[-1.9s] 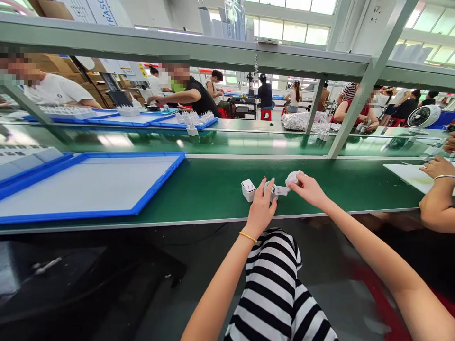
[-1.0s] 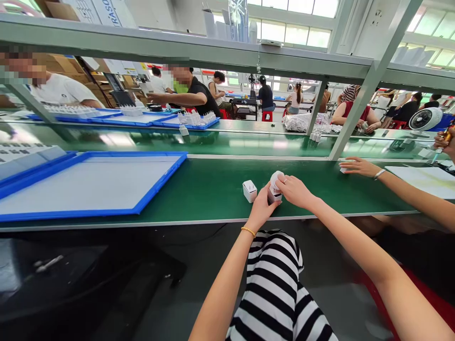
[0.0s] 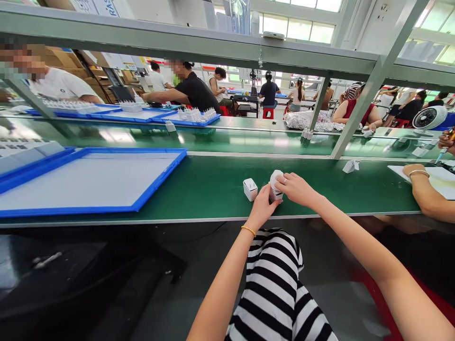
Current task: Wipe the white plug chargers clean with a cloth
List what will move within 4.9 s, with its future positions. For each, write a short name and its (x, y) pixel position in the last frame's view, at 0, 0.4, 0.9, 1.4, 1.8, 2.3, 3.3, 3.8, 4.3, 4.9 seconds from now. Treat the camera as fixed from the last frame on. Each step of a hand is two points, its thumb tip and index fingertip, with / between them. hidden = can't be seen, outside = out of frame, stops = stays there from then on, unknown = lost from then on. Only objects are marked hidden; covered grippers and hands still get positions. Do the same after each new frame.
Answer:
white cleaning cloth: (277, 179) (278, 181) (279, 182) (287, 180) (328, 167) (371, 171) (347, 170) (336, 169) (292, 187) (290, 186)
white plug charger: (276, 192) (279, 195) (279, 197) (280, 195) (272, 191) (266, 188) stops
white plug charger: (350, 166) (350, 166) (350, 166) (350, 166) (350, 166) (350, 166) (337, 166) (330, 167) (286, 196) (284, 196)
left hand: (280, 199)/(277, 185) (285, 201)/(281, 185) (285, 202)/(283, 189) (284, 201)/(282, 186) (279, 199)/(280, 188) (280, 201)/(282, 190) (278, 200)/(280, 193) (279, 199)/(280, 192) (289, 203)/(276, 182) (290, 205)/(277, 183)
right hand: (286, 186)/(278, 188) (289, 188)/(282, 192) (289, 190)/(281, 194) (287, 187)/(289, 191) (325, 167)/(325, 168) (353, 167)/(364, 168) unknown

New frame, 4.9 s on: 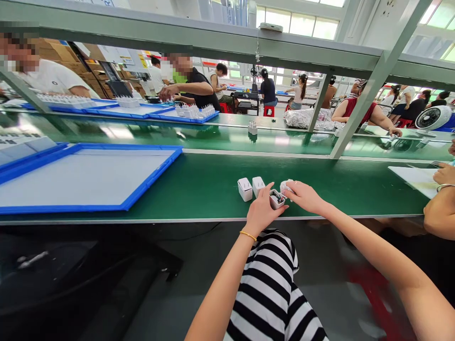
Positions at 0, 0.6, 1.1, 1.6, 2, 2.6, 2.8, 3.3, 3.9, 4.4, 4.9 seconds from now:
white cleaning cloth: (287, 187) (277, 185) (277, 186) (278, 189) (280, 189) (286, 183) (278, 185) (275, 171) (274, 179) (285, 187) (305, 180)
white plug charger: (245, 189) (245, 189) (245, 189) (245, 189) (245, 189) (245, 189) (245, 189) (245, 189) (261, 193) (266, 197) (256, 203)
white plug charger: (258, 187) (258, 187) (258, 187) (258, 187) (258, 187) (258, 187) (258, 187) (258, 187) (270, 194) (274, 199) (266, 207)
white plug charger: (277, 199) (276, 199) (277, 200) (277, 202) (275, 205) (276, 204) (275, 203) (274, 186) (279, 195) (282, 202) (274, 214)
blue tray with white liner: (85, 177) (85, 177) (85, 177) (85, 177) (85, 177) (74, 181) (93, 183) (163, 180) (176, 178) stops
left hand: (286, 206)/(273, 184) (286, 209)/(275, 191) (286, 208)/(279, 194) (286, 207)/(280, 195) (265, 213)/(264, 199) (145, 194)/(140, 183) (172, 194)/(172, 183) (234, 193)/(238, 183) (265, 204)/(260, 189) (287, 211)/(265, 184) (279, 219)/(258, 186)
right hand: (282, 190)/(287, 197) (282, 192)/(281, 197) (284, 193)/(282, 198) (285, 195)/(284, 200) (287, 195)/(284, 200) (274, 209)/(276, 190) (271, 209)/(271, 186) (270, 192)/(269, 172) (274, 204)/(270, 180) (278, 207)/(276, 189) (307, 181)/(302, 179)

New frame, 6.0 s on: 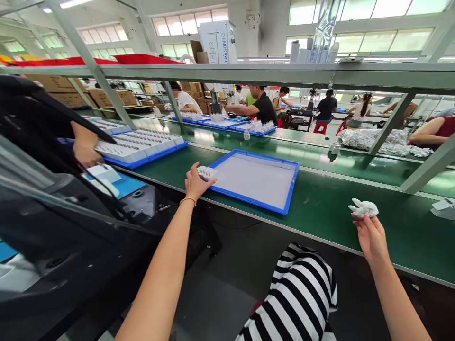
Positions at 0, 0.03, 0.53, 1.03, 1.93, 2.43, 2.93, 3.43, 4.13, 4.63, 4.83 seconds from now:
white cleaning cloth: (364, 208) (363, 209) (368, 215) outside (426, 197) (373, 213) (359, 221) (333, 211) (357, 225) (345, 215) (340, 208)
white plug charger: (202, 172) (201, 172) (183, 172) (183, 172) (183, 172) (183, 172) (183, 172) (183, 172) hidden hidden hidden
white plug charger: (207, 173) (205, 173) (189, 173) (189, 173) (189, 173) (189, 173) (189, 173) (189, 173) hidden hidden hidden
white plug charger: (213, 175) (211, 175) (170, 169) stops
white plug charger: (444, 209) (444, 209) (444, 209) (429, 206) (409, 202) (365, 223) (355, 234) (327, 227) (327, 219) (323, 219) (323, 217)
blue tray with white liner: (250, 179) (250, 179) (250, 179) (250, 179) (259, 168) (229, 170) (201, 167) (206, 168) stops
left hand: (215, 180)/(197, 164) (214, 180)/(196, 164) (237, 177)/(221, 157) (289, 210)/(292, 206) (282, 203)/(288, 197) (254, 193)/(263, 183) (223, 187)/(233, 180) (296, 218)/(298, 198) (329, 230)/(325, 210) (329, 230)/(325, 215) (331, 230)/(325, 210)
right hand: (363, 212)/(358, 206) (363, 213)/(358, 206) (371, 214)/(361, 211) (439, 202)/(450, 202) (407, 196)/(416, 202) (363, 219)/(359, 212) (351, 230)/(346, 221) (325, 230)/(324, 208) (343, 223)/(348, 228) (332, 216)/(337, 221) (333, 217)/(333, 218)

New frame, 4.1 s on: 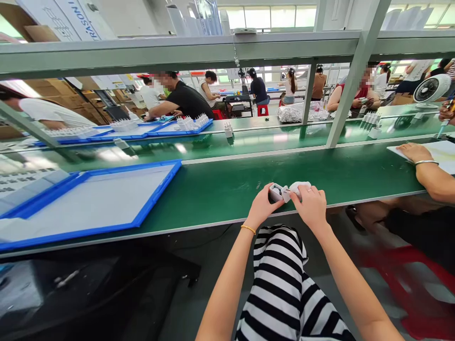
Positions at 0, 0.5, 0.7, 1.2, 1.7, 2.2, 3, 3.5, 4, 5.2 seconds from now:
white cleaning cloth: (300, 188) (288, 183) (283, 180) (276, 180) (276, 178) (276, 180) (277, 181) (293, 183) (296, 182) (299, 166)
right hand: (289, 191)/(295, 193) (278, 189)/(285, 191) (279, 190)/(281, 190) (281, 187)/(277, 190) (282, 185)/(278, 190) (282, 185)/(277, 191) (284, 188)/(279, 192) (295, 176)/(293, 184) (288, 186)/(294, 186) (292, 168)/(292, 171)

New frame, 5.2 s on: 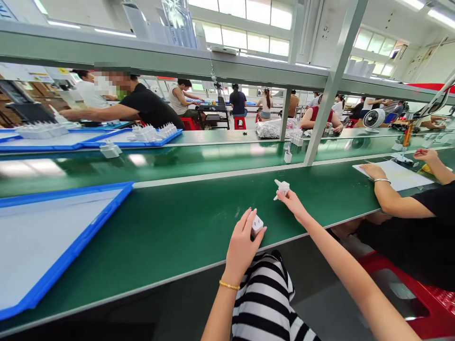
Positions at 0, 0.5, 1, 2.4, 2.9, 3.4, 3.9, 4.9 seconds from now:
white cleaning cloth: (282, 189) (295, 157) (281, 156) (338, 176) (256, 208) (260, 211) (259, 211) (262, 208)
white plug charger: (256, 226) (257, 225) (255, 227) (254, 226) (248, 224) (251, 222) (250, 221) (250, 218)
white plug charger: (288, 157) (281, 155) (274, 156) (341, 167) (345, 172) hidden hidden hidden
left hand: (261, 228)/(256, 210) (258, 230)/(256, 214) (254, 230)/(255, 213) (259, 230)/(254, 213) (261, 228)/(249, 212) (257, 228)/(253, 212) (255, 227)/(253, 213) (254, 228)/(248, 203)
right hand: (276, 192)/(275, 193) (281, 160)/(290, 159) (275, 159)/(278, 160) (326, 178)/(329, 176) (251, 216)/(246, 208) (253, 228)/(247, 216) (252, 230)/(248, 221) (256, 220)/(251, 209)

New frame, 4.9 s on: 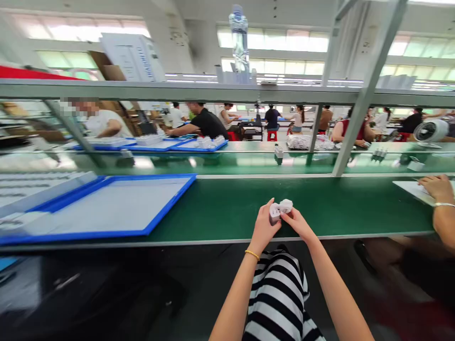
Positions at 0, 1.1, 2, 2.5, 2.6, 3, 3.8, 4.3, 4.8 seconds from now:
white plug charger: (274, 212) (118, 215) (128, 221) (144, 223) (149, 224) (147, 223) (68, 230) (70, 228) (72, 229)
left hand: (278, 222)/(274, 200) (132, 216)/(115, 202) (137, 227)/(141, 221) (151, 234)/(157, 225) (155, 234)/(162, 224) (155, 233)/(159, 223) (92, 228)/(92, 223) (93, 225)/(91, 221) (90, 233)/(86, 230)
right hand: (280, 213)/(276, 206) (282, 213)/(279, 209) (281, 213)/(279, 210) (280, 214)/(277, 210) (280, 213)/(277, 210) (280, 214)/(278, 211) (285, 215)/(284, 212) stops

